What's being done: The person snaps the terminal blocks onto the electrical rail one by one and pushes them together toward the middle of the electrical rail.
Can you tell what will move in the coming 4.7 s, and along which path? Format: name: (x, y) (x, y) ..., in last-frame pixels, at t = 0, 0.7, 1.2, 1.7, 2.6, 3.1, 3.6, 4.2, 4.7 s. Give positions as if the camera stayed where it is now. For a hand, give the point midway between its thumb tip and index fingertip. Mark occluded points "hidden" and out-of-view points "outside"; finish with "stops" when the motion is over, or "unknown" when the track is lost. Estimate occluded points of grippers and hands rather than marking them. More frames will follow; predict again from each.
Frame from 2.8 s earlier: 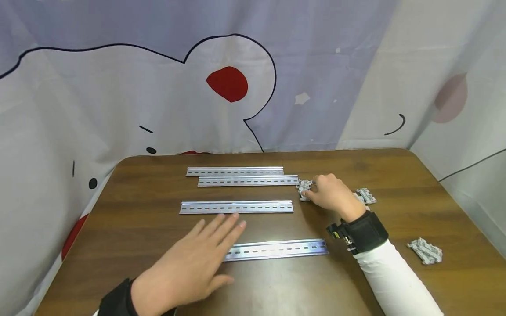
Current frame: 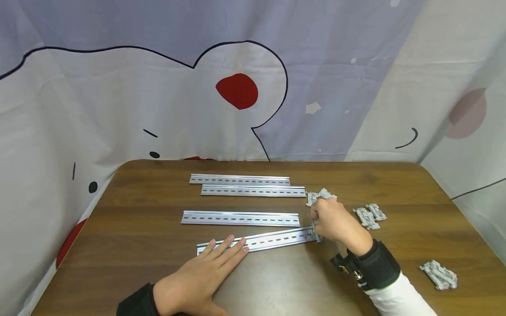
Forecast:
gray terminal block: (315, 232) (312, 234) (297, 236) (282, 237) (263, 238) stops
right hand: (319, 223) (308, 225) (290, 227) (276, 229) (258, 230) (252, 230) (278, 206) (305, 197) (312, 205)

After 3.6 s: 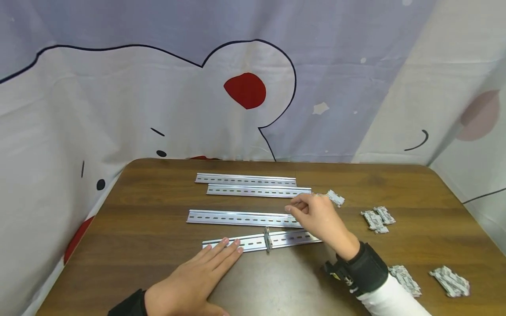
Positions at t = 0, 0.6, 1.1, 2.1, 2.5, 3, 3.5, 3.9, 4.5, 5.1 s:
gray terminal block: (319, 201) (318, 201) (324, 205) (330, 214) (328, 228) (327, 231) (326, 232) (325, 232) (326, 232) (318, 233)
right hand: (284, 207) (312, 198) (318, 206) (324, 208) (321, 221) (323, 226) (322, 224) (322, 223) (318, 224) (317, 227)

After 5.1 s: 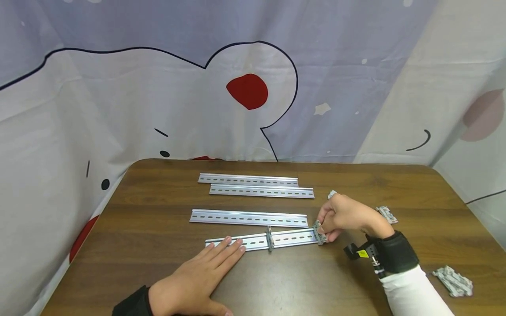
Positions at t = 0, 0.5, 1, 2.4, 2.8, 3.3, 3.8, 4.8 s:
gray terminal block: (319, 233) (306, 234) (295, 236) (274, 239) stops
gray terminal block: (334, 195) (334, 195) (334, 195) (334, 195) (334, 195) hidden hidden (333, 205)
right hand: (318, 227) (304, 230) (292, 230) (271, 234) (272, 231) (297, 208) (322, 194) (330, 204)

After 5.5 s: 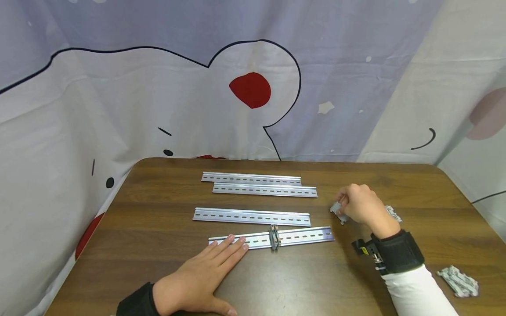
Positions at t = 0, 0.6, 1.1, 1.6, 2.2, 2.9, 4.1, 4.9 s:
gray terminal block: (340, 212) (337, 227) (334, 231) (332, 232) (332, 233) (330, 233) (321, 233) (299, 236)
right hand: (336, 204) (330, 219) (329, 224) (327, 225) (330, 221) (325, 218) (318, 226) (297, 228)

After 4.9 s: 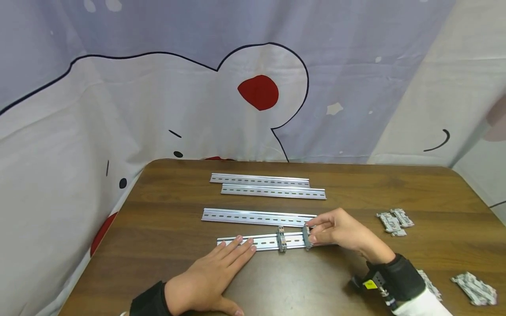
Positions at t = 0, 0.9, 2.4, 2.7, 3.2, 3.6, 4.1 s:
slotted metal DIN rail: (280, 241) (280, 241) (280, 235) (282, 228) (281, 218) stops
slotted metal DIN rail: (260, 218) (260, 218) (261, 217) (268, 211) (274, 200) (273, 200) (271, 195)
gray terminal block: (280, 240) (280, 240) (279, 232) (281, 226) (279, 214) stops
gray terminal block: (283, 240) (283, 240) (282, 232) (283, 226) (281, 214) stops
gray terminal block: (307, 238) (287, 239) (285, 232) (285, 226) (284, 214) stops
left hand: (249, 276) (248, 276) (249, 263) (249, 249) (241, 200) (222, 189) (221, 185)
right hand: (304, 230) (286, 232) (302, 216) (308, 211) (313, 200) (314, 200) (315, 193)

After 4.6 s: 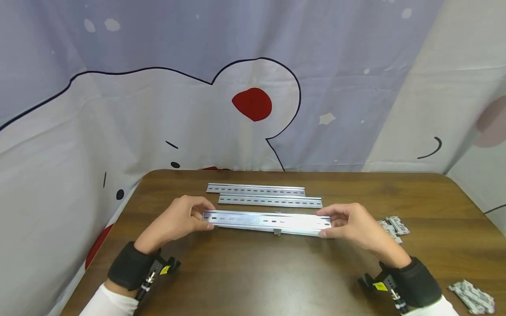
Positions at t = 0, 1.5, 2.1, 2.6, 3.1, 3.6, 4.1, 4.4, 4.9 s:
slotted metal DIN rail: (267, 222) (278, 257) (281, 255) stops
gray terminal block: (387, 228) (382, 227) (382, 228) (359, 234) (346, 248) (340, 248) stops
left hand: (212, 219) (237, 279) (240, 284) (241, 285) unknown
right hand: (314, 223) (371, 224) (374, 225) (353, 227) (339, 240) (338, 241) (335, 240) (335, 244) (338, 248)

